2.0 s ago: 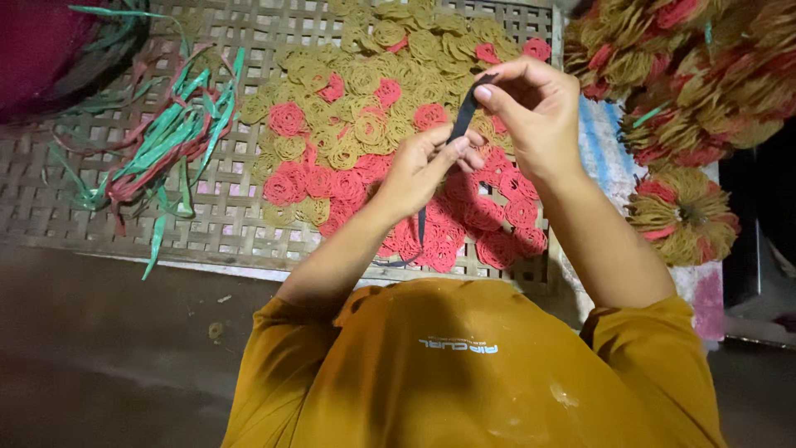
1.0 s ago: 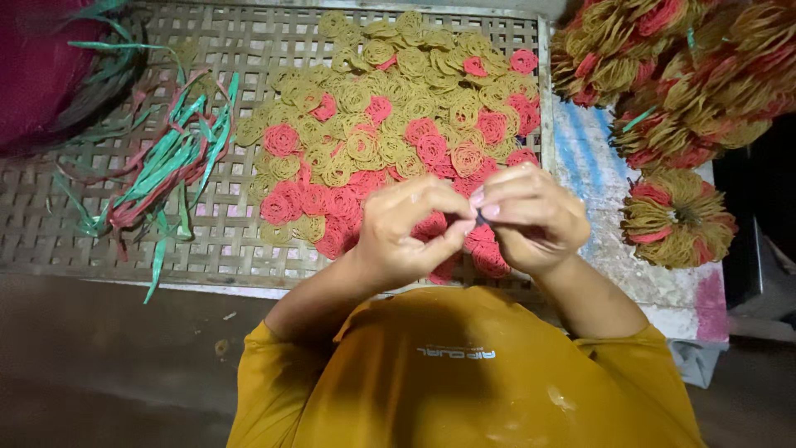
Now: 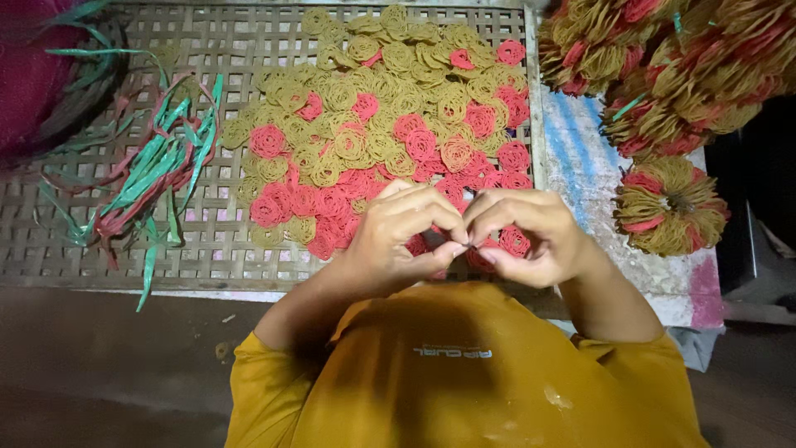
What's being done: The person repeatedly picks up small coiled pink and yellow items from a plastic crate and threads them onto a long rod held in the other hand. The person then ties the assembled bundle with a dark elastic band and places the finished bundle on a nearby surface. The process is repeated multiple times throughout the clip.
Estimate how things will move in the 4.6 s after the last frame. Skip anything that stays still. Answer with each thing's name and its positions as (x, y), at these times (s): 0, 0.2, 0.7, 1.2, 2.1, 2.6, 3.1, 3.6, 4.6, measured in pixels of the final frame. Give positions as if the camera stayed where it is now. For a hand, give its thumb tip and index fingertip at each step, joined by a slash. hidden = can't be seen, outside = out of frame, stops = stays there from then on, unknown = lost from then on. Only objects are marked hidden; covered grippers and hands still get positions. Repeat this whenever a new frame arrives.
long black plastic string: (470, 246) (469, 250) (459, 235) (439, 212) (413, 230) (426, 231) stops
left hand: (459, 250)/(458, 237) (460, 248)/(456, 236) (455, 233)/(450, 220) (436, 198)/(430, 188) (419, 196)/(415, 190) (419, 197)/(416, 191) (423, 199)/(421, 194) stops
right hand: (482, 250)/(482, 240) (479, 249)/(484, 242) (474, 229)/(476, 221) (450, 195)/(454, 187) (433, 199)/(436, 193) (436, 194)/(438, 185) (440, 204)/(440, 196) stops

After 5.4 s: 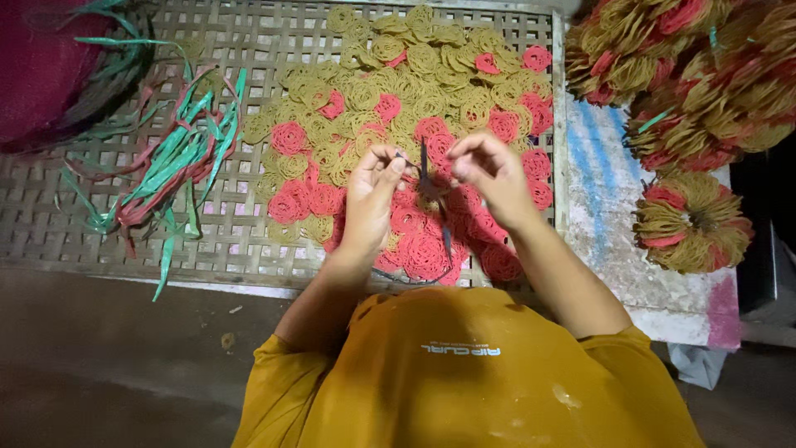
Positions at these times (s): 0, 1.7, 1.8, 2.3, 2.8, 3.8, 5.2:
long black plastic string: (444, 224) (591, 180) (555, 195) (530, 226) (543, 224) (548, 214) (543, 212)
thin black plastic strip: (413, 168) (230, 133) (218, 135) stops
yellow coiled cracker: hidden hidden hidden (428, 179) (453, 203) (492, 226) hidden
left hand: (399, 163)/(398, 161) (309, 120)/(298, 92) (388, 144)/(372, 115) (424, 177)/(427, 165) (441, 199)/(454, 189) (482, 206)/(491, 201) (462, 209)/(469, 183)
right hand: (456, 164)/(457, 148) (600, 159)/(607, 158) (561, 178)/(565, 175) (494, 211)/(496, 210) (475, 215)/(478, 208) (508, 221)/(509, 211) (484, 206)/(488, 209)

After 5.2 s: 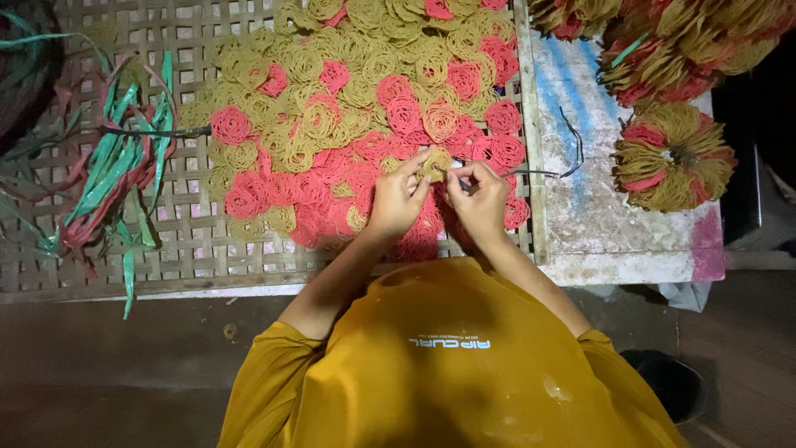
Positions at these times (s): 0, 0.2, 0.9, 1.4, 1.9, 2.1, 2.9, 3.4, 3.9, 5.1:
long black plastic string: (512, 172) (512, 173) (523, 168) (516, 177) (518, 176) (516, 176) (512, 176) (518, 177) (526, 178) (531, 176)
yellow coiled cracker: (433, 164) (436, 166) (468, 188) (458, 191) hidden hidden hidden hidden hidden hidden
yellow coiled cracker: (318, 119) (318, 119) (318, 119) (318, 119) (318, 119) (320, 115) (431, 167) (455, 175) (460, 183) hidden
left hand: (429, 179)/(432, 149) (432, 182)/(438, 152) (462, 182)/(466, 170) (446, 165)/(445, 155) (334, 135)/(320, 109) (334, 121)/(324, 107) (419, 170)/(429, 155) (440, 176)/(449, 167) (449, 184)/(457, 177) (421, 96)/(431, 83)
right hand: (451, 172)/(455, 176) (448, 173)/(453, 177) (487, 176)/(478, 182) (471, 169)/(468, 171) (458, 171)/(456, 171) (454, 173)/(452, 173) (441, 178)/(445, 176) (460, 180)/(463, 176) (471, 189)/(479, 175) (467, 161)/(463, 154)

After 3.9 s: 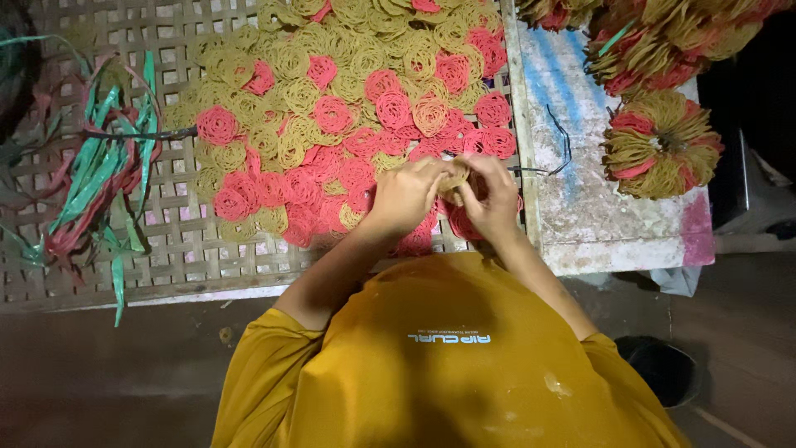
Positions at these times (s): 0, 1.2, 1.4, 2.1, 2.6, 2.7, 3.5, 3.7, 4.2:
long black plastic string: (517, 169) (522, 167) (511, 165) (520, 168) (518, 167) (519, 167) (500, 166) stops
yellow coiled cracker: hidden (418, 99) (419, 131) (456, 183) (455, 187) (455, 189) hidden hidden hidden
yellow coiled cracker: hidden hidden hidden hidden hidden hidden (420, 136) (430, 150) (423, 147)
left hand: (442, 178)/(449, 171) (411, 90)/(420, 77) (406, 121)/(424, 108) (436, 174)/(450, 150) (445, 98)/(454, 67) (434, 87)/(435, 39) (409, 143)/(411, 135) (417, 161)/(419, 151) (416, 159)/(413, 149)
right hand: (464, 182)/(471, 168) (458, 154)/(454, 147) (446, 167)/(440, 162) (471, 171)/(474, 153) (467, 159)/(461, 160) (467, 156)/(460, 158) (430, 157)/(427, 164) (433, 158)/(430, 164) (436, 165)/(434, 174)

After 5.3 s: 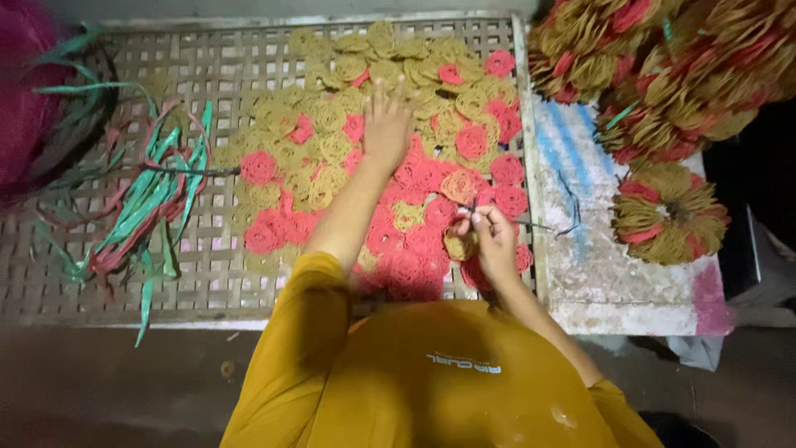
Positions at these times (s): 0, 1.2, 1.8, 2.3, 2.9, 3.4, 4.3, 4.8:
yellow coiled cracker: hidden (437, 201) (442, 208) (461, 222) (475, 237) (462, 241) hidden hidden
yellow coiled cracker: hidden hidden hidden hidden hidden hidden (435, 202) (460, 237)
left hand: (408, 117)/(418, 91) (428, 204)/(439, 181) (433, 214)/(447, 189) (448, 222)/(458, 214) (464, 236)/(469, 228) (386, 151)/(392, 125) (430, 214)/(440, 190) (447, 219)/(459, 207)
right hand: (476, 216)/(468, 217) (449, 213)/(450, 217) (448, 217)/(455, 221) (463, 225)/(463, 226) (495, 238)/(494, 214) (487, 221)/(477, 229) (447, 211)/(449, 213) (479, 221)/(477, 207)

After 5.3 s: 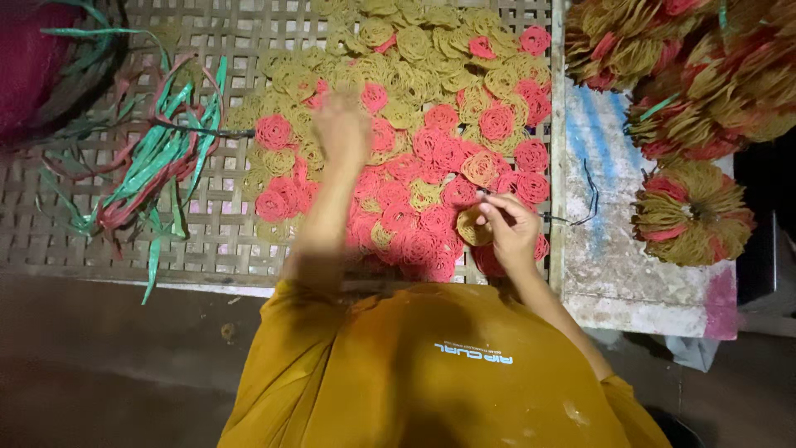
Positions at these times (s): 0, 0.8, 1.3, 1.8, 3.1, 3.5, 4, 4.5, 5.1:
long black plastic string: (545, 217) (534, 215) (535, 215) (535, 216) (531, 217) (527, 218) (542, 220) (540, 221) (524, 218)
yellow coiled cracker: hidden (442, 185) (448, 188) (464, 195) (464, 229) (458, 231) (477, 225) hidden hidden
pink coiled cracker: hidden hidden hidden hidden (420, 166) (443, 188) (461, 222) (463, 230) (455, 236)
pink coiled cracker: (379, 134) (379, 134) (379, 134) (379, 134) (379, 134) (379, 134) (379, 134) (379, 134) (438, 182)
left hand: (363, 111)/(358, 85) (432, 186)/(437, 166) (439, 190)/(445, 170) (451, 200)/(467, 184) (403, 159)/(414, 154) (430, 185)/(443, 173) (460, 203)/(469, 197) (381, 141)/(368, 115) (430, 184)/(438, 166)
right hand: (484, 207)/(481, 199) (460, 198)/(465, 199) (459, 198)/(466, 200) (467, 202)/(470, 200) (460, 200)/(461, 199) (453, 195)/(457, 195) (490, 207)/(489, 191) (475, 206)/(472, 200) (452, 194)/(455, 194)

